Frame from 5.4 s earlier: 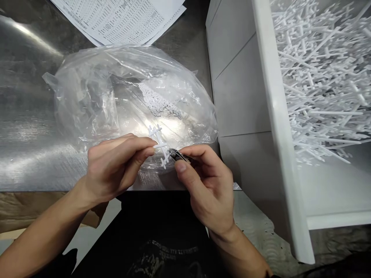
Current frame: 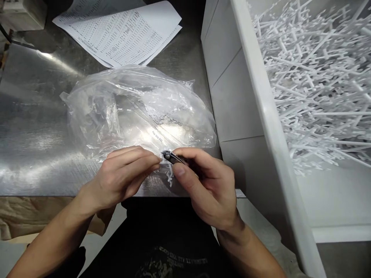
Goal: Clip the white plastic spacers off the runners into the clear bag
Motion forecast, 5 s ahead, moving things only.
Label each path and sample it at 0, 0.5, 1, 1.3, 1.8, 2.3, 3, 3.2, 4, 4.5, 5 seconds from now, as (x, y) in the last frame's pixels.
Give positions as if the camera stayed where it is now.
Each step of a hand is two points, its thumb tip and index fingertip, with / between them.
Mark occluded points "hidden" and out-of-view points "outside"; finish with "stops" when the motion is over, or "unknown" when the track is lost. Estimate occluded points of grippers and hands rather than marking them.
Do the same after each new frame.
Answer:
metal nail clipper: (176, 160) (181, 154) (188, 169) (186, 169) (188, 165) (187, 163) (182, 168) (184, 161) (181, 156) (181, 158) (185, 154)
white plastic runner: (168, 165) (172, 161) (165, 160) (163, 160) (163, 158) (163, 144) (165, 148) (166, 146) (167, 160) (168, 167) (171, 167)
left hand: (157, 167)/(165, 167) (160, 165)/(166, 166) (153, 162)/(159, 164) (152, 163)/(157, 163) (153, 162)/(157, 161) (151, 148)/(154, 148) (154, 153)/(159, 153) (156, 150)/(160, 152) (152, 160)/(163, 168) (156, 165)/(158, 176) (157, 165)/(157, 175)
right hand: (171, 163)/(168, 161) (176, 150)/(169, 156) (179, 173)/(177, 169) (179, 172)/(176, 167) (182, 166)/(177, 163) (182, 165)/(180, 158) (175, 170)/(172, 163) (177, 162)/(174, 161) (173, 162)/(173, 153) (173, 159)/(169, 153) (178, 153)/(175, 153)

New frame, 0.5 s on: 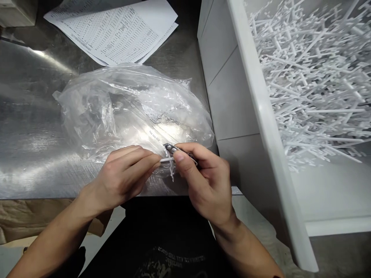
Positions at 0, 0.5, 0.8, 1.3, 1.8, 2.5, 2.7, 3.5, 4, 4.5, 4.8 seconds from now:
metal nail clipper: (179, 153) (185, 168) (183, 168) (185, 164) (184, 162) (179, 167) (182, 160) (178, 155) (178, 157) (182, 153) (179, 163)
white plastic runner: (169, 160) (162, 159) (161, 160) (160, 157) (160, 144) (163, 148) (164, 145) (165, 160) (165, 166) stops
left hand: (157, 164)/(164, 165) (151, 162)/(157, 163) (149, 162)/(154, 162) (150, 161)/(154, 161) (148, 148)/(151, 147) (151, 152)/(156, 152) (153, 149)/(158, 151) (149, 160)/(161, 167) (154, 165)/(155, 176) stops
right hand: (173, 149)/(166, 156) (176, 172)/(175, 168) (177, 171)/(174, 166) (179, 164)/(174, 162) (179, 164)/(177, 157) (172, 169)/(169, 162) (175, 161)/(172, 160) (170, 161)/(171, 152) (170, 159)/(166, 152) (176, 152)/(173, 152) (169, 168)/(170, 161)

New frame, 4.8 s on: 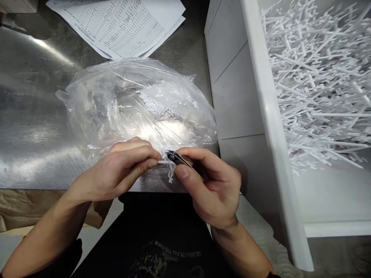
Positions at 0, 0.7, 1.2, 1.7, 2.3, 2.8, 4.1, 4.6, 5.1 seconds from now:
metal nail clipper: (180, 161) (182, 151) (186, 174) (186, 168) (185, 164) (186, 163) (189, 154) (185, 158) (181, 162)
white plastic runner: (169, 163) (172, 159) (166, 153) (166, 151) (165, 152) (164, 153) (149, 156) (37, 217) hidden
left hand: (155, 160)/(153, 171) (160, 159)/(159, 169) (153, 154)/(158, 160) (156, 154)/(160, 157) (151, 154)/(157, 158) (150, 155)/(157, 159) (143, 161)/(148, 163) (36, 226)/(27, 226) unknown
right hand: (170, 165)/(172, 157) (176, 150)/(172, 150) (176, 176)/(175, 169) (176, 168)/(174, 164) (176, 165)/(176, 159) (177, 163)/(173, 158) (182, 156)/(182, 150) unknown

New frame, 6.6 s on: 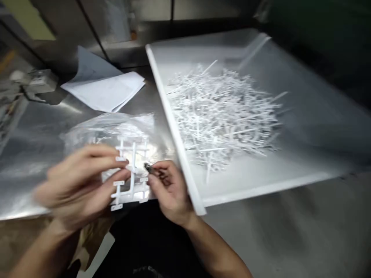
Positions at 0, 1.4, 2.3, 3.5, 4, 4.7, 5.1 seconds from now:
metal nail clipper: (152, 171) (148, 163) (144, 167) (151, 169) (150, 166) (145, 171) (147, 164)
white plastic runner: (132, 173) (141, 172) (142, 171) (136, 164) (136, 161) (137, 158) (140, 156)
left hand: (126, 173)/(129, 168) (134, 174)/(135, 176) (134, 170)/(136, 172) (131, 166)/(129, 168) (132, 163)/(130, 165) (131, 160)/(132, 163) (130, 159)/(133, 161)
right hand: (143, 177)/(150, 169) (144, 161)/(147, 167) (139, 171)/(140, 167) (147, 171)/(148, 170) (147, 166)/(146, 168) (140, 174)/(140, 169) (143, 162)/(143, 167)

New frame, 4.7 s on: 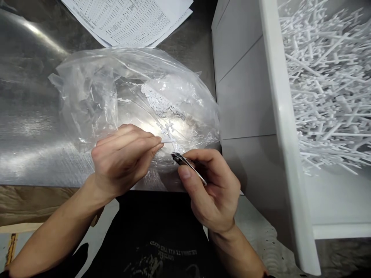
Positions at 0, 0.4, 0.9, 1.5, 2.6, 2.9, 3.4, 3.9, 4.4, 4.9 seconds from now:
metal nail clipper: (186, 164) (189, 154) (200, 146) (196, 147) (192, 151) (194, 149) (193, 140) (184, 165) (185, 156) (191, 150)
white plastic runner: (170, 141) (171, 138) (177, 155) (179, 158) (178, 153) (179, 153) (177, 147) (172, 142) (170, 138) (167, 134)
left hand: (160, 142)/(163, 147) (157, 138)/(161, 143) (156, 147)/(170, 152) (158, 154)/(170, 155) (157, 154)/(171, 156) (161, 158)/(173, 155) (154, 147)/(167, 150) (153, 144)/(162, 147) (150, 141)/(165, 145) (154, 139)/(162, 141)
right hand: (176, 167)/(180, 161) (184, 151)/(182, 157) (192, 147)/(196, 141) (187, 149)/(192, 141) (180, 150)/(186, 145) (184, 145)/(186, 143) (190, 143)/(192, 140) (178, 170)/(182, 159) (182, 154)/(180, 151) (190, 149)/(191, 146)

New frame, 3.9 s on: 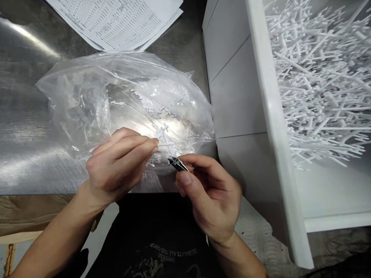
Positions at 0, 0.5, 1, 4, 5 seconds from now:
metal nail clipper: (180, 166) (181, 157) (186, 150) (190, 162) (171, 150)
white plastic runner: (167, 143) (165, 139) (163, 136) hidden hidden
right hand: (174, 171)/(177, 160) (177, 155)/(175, 152) (184, 150)/(185, 146) (188, 171)/(183, 154) (162, 154)/(167, 148)

